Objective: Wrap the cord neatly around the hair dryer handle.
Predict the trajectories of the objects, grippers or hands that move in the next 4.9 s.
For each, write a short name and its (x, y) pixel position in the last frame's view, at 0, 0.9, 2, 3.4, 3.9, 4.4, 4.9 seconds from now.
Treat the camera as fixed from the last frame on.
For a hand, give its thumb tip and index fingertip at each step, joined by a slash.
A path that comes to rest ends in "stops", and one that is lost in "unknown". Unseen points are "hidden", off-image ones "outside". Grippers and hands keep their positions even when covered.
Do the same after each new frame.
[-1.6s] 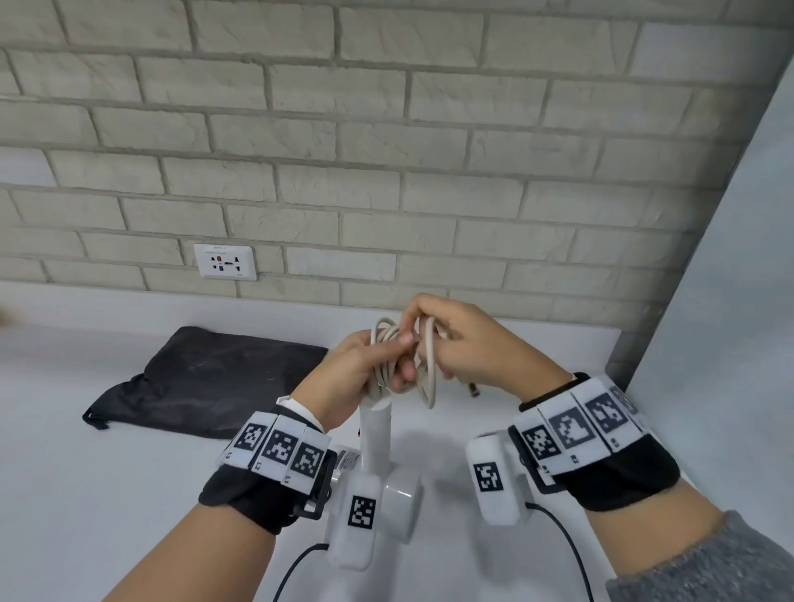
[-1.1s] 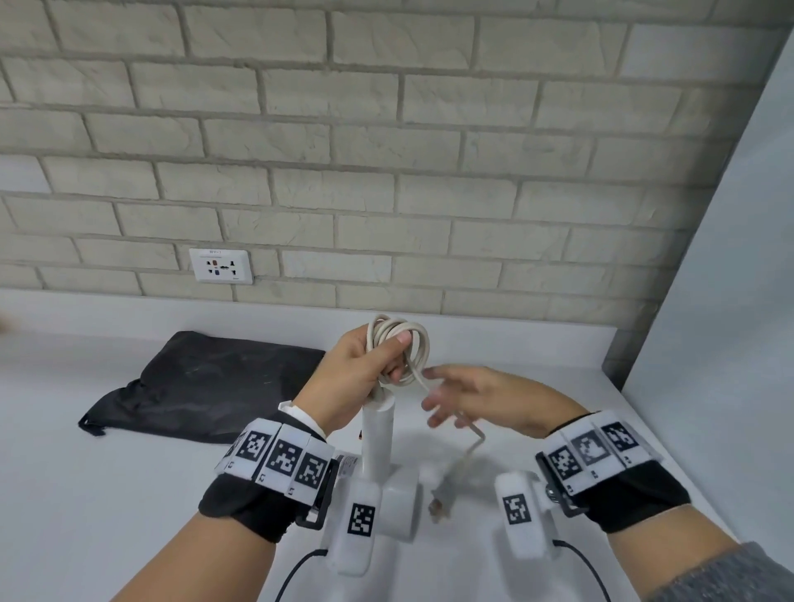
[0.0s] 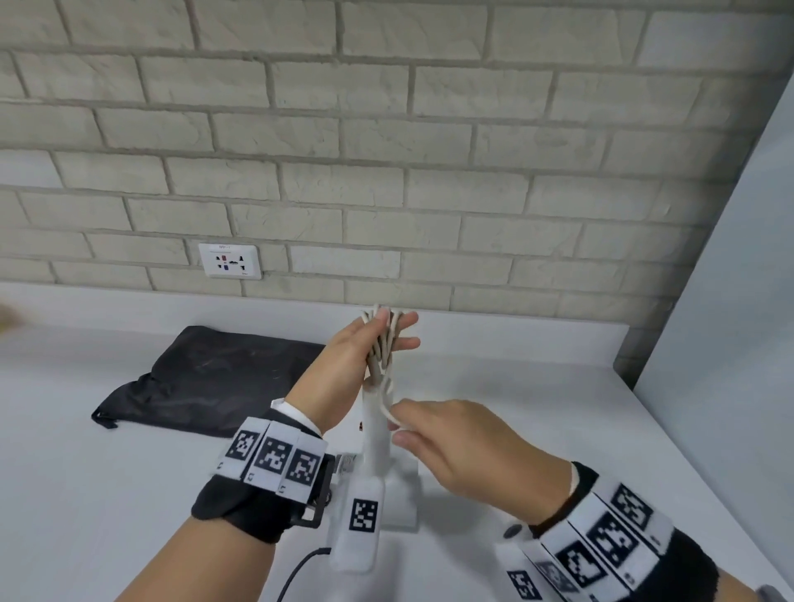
white hair dryer with cord: (377, 444) (383, 447) (393, 445) (398, 443) (390, 432) (391, 422) (398, 438)
left hand: (385, 305)/(419, 317) (407, 338)/(409, 345) (409, 325)/(421, 332) (421, 335)/(419, 345) (411, 323)/(412, 340) (400, 309)/(407, 317) (414, 317)/(428, 336)
right hand: (390, 425)/(394, 423) (454, 364)/(443, 368) (442, 338)/(416, 327) (433, 345)/(437, 309) (460, 394)/(447, 359) (463, 483)/(446, 462) (421, 359)/(431, 351)

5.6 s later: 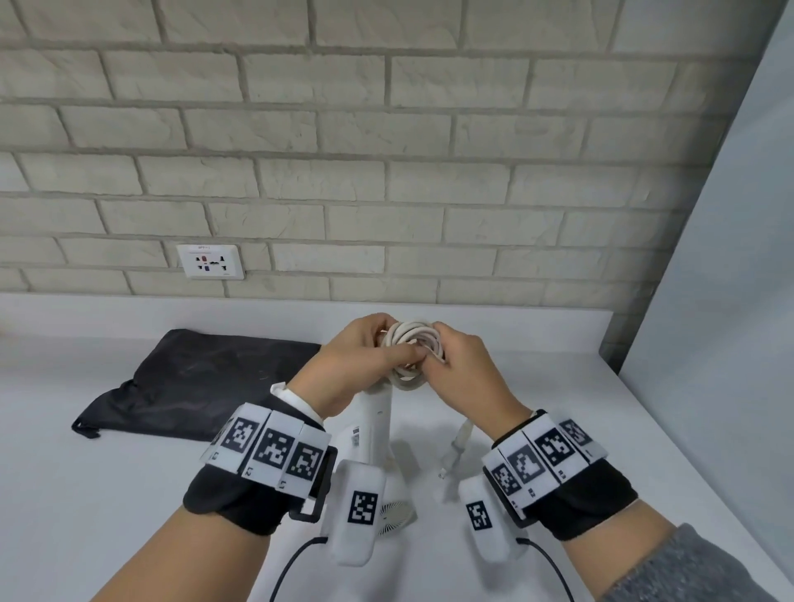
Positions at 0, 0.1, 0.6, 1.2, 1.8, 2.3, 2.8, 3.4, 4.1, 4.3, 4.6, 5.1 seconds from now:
white hair dryer with cord: (375, 437) (374, 441) (375, 439) (378, 441) (375, 442) (378, 437) (383, 436) (391, 435) (387, 438) stops
left hand: (431, 351)/(417, 348) (429, 355)/(417, 348) (390, 322)/(404, 339) (382, 336)/(401, 348) (378, 332)/(380, 338) (385, 324)/(396, 340) (390, 330)/(400, 331) (407, 321)/(409, 333) (420, 351)/(429, 338) (427, 340)/(433, 353) (423, 341)/(442, 342) (437, 328)/(424, 353)
right hand: (416, 348)/(418, 352) (420, 343)/(418, 350) (428, 350)/(416, 361) (438, 363)/(430, 369) (415, 359)/(410, 341) (421, 350)/(423, 341) (412, 369)/(398, 325) (411, 344)/(403, 317) (483, 287)/(472, 293) (489, 294)/(478, 299) (411, 363)/(405, 333) (426, 359)/(420, 333)

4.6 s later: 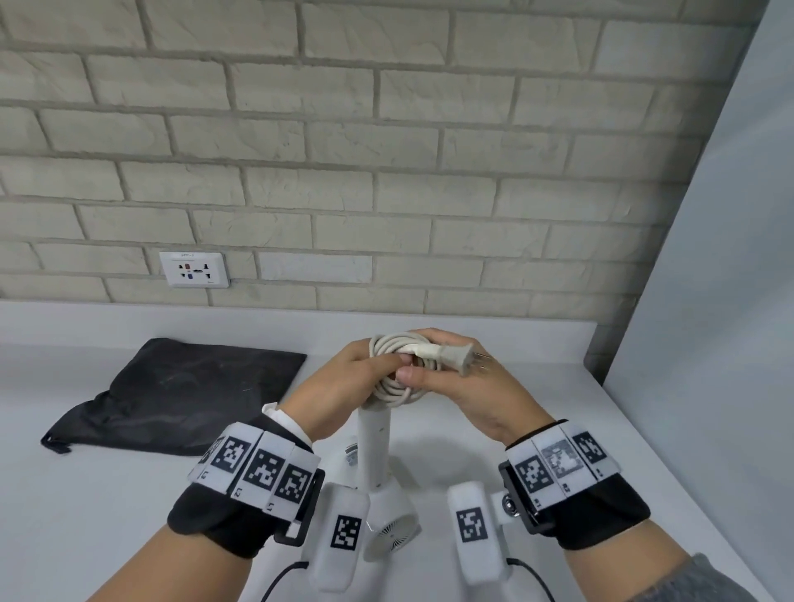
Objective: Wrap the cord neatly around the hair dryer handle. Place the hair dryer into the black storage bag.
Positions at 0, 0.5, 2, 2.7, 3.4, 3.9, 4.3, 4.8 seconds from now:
white hair dryer with cord: (373, 459) (373, 459) (356, 471) (399, 456) (420, 463) (424, 468) (419, 461) (419, 461)
black storage bag: (182, 396) (182, 396) (182, 396) (182, 396) (182, 396) (182, 396) (182, 396) (193, 412)
left hand: (409, 355)/(428, 355) (422, 342)/(410, 366) (392, 345)/(395, 362) (325, 464)/(322, 477) (355, 507)/(342, 511) (331, 497)/(323, 509) (288, 476)/(264, 488) (261, 449)/(253, 444)
right hand: (396, 377)/(391, 346) (412, 373)/(406, 346) (408, 349)/(390, 344) (398, 471)/(375, 464) (352, 505)/(377, 487) (368, 518)/(366, 496) (373, 492)/(375, 476) (350, 465)/(348, 456)

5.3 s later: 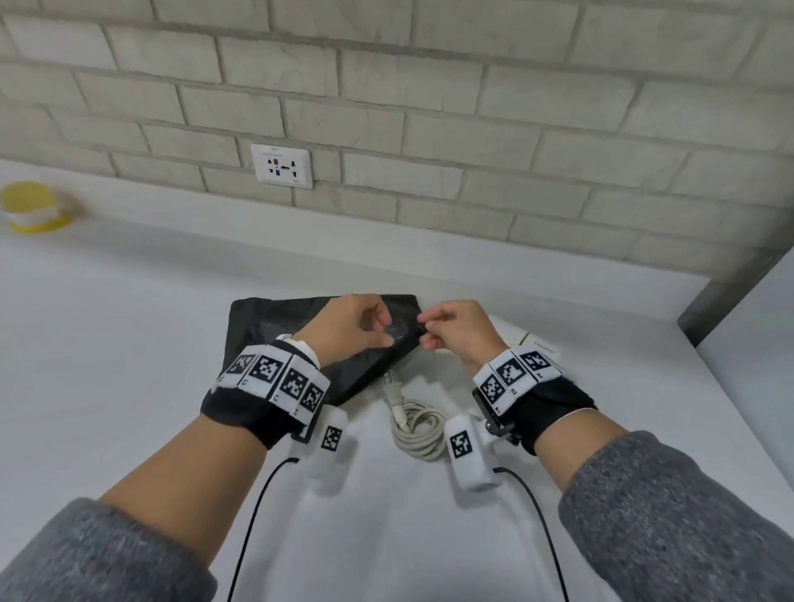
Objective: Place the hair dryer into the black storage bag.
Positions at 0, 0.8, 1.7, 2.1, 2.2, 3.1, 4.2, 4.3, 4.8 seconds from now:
white hair dryer with cord: (511, 350) (511, 350) (511, 350) (505, 382) (506, 380) (508, 375) (405, 395) (413, 389) (420, 375)
black storage bag: (320, 341) (322, 351) (308, 355) (346, 343) (348, 342) (347, 334) (346, 337) (348, 341) (399, 335)
left hand: (392, 340)/(389, 328) (269, 444)/(281, 434) (229, 423)/(220, 432) (278, 373)/(291, 376) (290, 375)/(316, 380) (329, 384)/(346, 372) (345, 367)/(367, 369) (336, 379)/(350, 389) (346, 411)/(378, 372)
right hand: (430, 324)/(419, 322) (308, 455)/(301, 440) (391, 360)/(387, 360) (394, 390)/(423, 381) (386, 399)/(417, 395) (469, 423)/(492, 411) (393, 443)/(393, 425) (392, 425)/(398, 416) (399, 362)/(388, 359)

